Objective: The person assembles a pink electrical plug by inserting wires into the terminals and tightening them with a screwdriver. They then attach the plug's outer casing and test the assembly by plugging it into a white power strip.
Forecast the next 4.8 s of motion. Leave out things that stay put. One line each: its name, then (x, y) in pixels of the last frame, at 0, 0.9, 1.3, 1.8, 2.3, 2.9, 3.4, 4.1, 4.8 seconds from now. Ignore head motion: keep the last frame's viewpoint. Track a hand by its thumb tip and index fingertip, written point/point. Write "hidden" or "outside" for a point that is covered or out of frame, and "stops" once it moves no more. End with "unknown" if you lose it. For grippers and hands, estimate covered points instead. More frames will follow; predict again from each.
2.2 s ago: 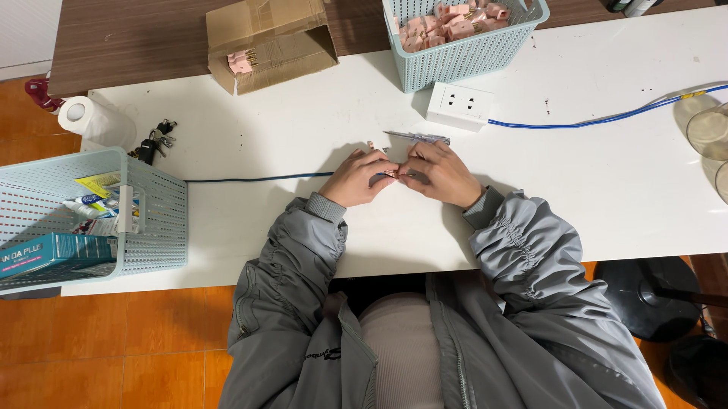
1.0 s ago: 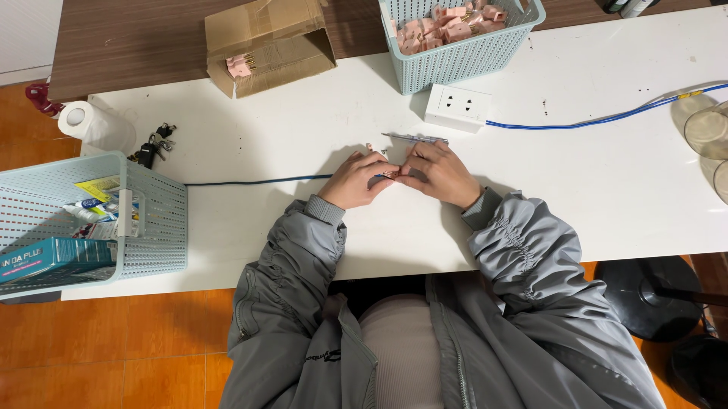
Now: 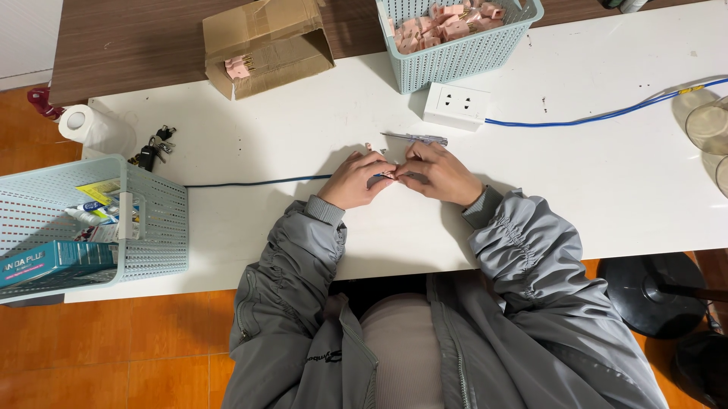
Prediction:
clear-handled screwdriver: (415, 137) (415, 137) (415, 137) (417, 138) (416, 139) (447, 120) (429, 136) (423, 143) (422, 147)
left hand: (390, 181)/(395, 171) (390, 181)/(395, 171) (390, 181)/(397, 164) (375, 161)/(374, 141) (372, 158)/(372, 143) (399, 181)/(397, 167) (401, 185)/(397, 171) stops
right hand: (400, 180)/(402, 174) (400, 179)/(402, 174) (398, 178)/(403, 172) (424, 145)/(425, 132) (434, 145)/(437, 135) (442, 122)/(449, 112) (430, 136)/(432, 111) (427, 141)/(428, 114) (426, 144)/(427, 121)

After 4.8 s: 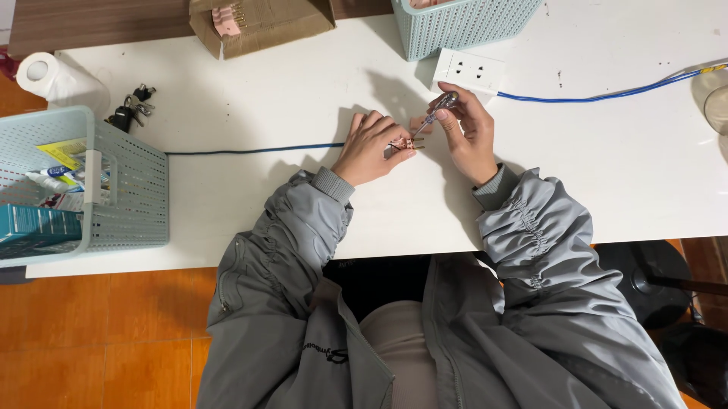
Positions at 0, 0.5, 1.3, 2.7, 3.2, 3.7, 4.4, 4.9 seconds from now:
clear-handled screwdriver: (435, 112) (436, 112) (435, 111) (435, 116) (429, 115) (424, 119) (413, 121) (420, 121)
right hand: (440, 108)/(442, 82) (443, 106)/(446, 81) (440, 108)/(444, 83) (437, 109)/(444, 88) (430, 111)/(435, 91) (427, 118)/(427, 90) (406, 121)/(404, 99) (414, 121)/(410, 97)

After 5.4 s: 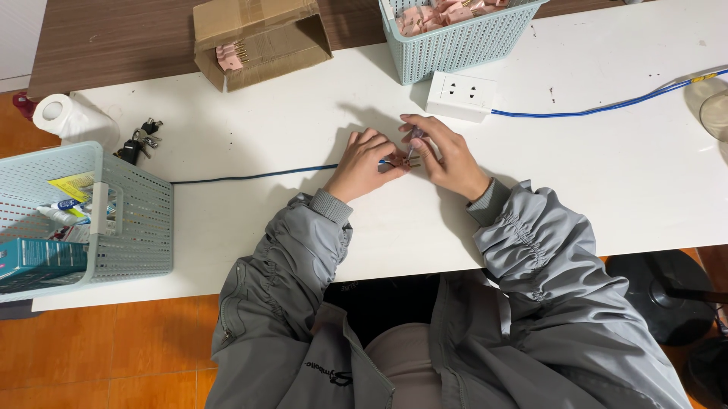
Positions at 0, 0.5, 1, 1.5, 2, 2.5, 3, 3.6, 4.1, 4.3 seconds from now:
right hand: (408, 143)/(401, 119) (409, 142)/(402, 116) (412, 141)/(410, 114) (418, 137)/(414, 109) (417, 133)/(415, 109) (416, 138)/(411, 113) (408, 143)/(406, 121) (409, 143)/(405, 120) (410, 142)/(401, 121) (408, 146)/(406, 125)

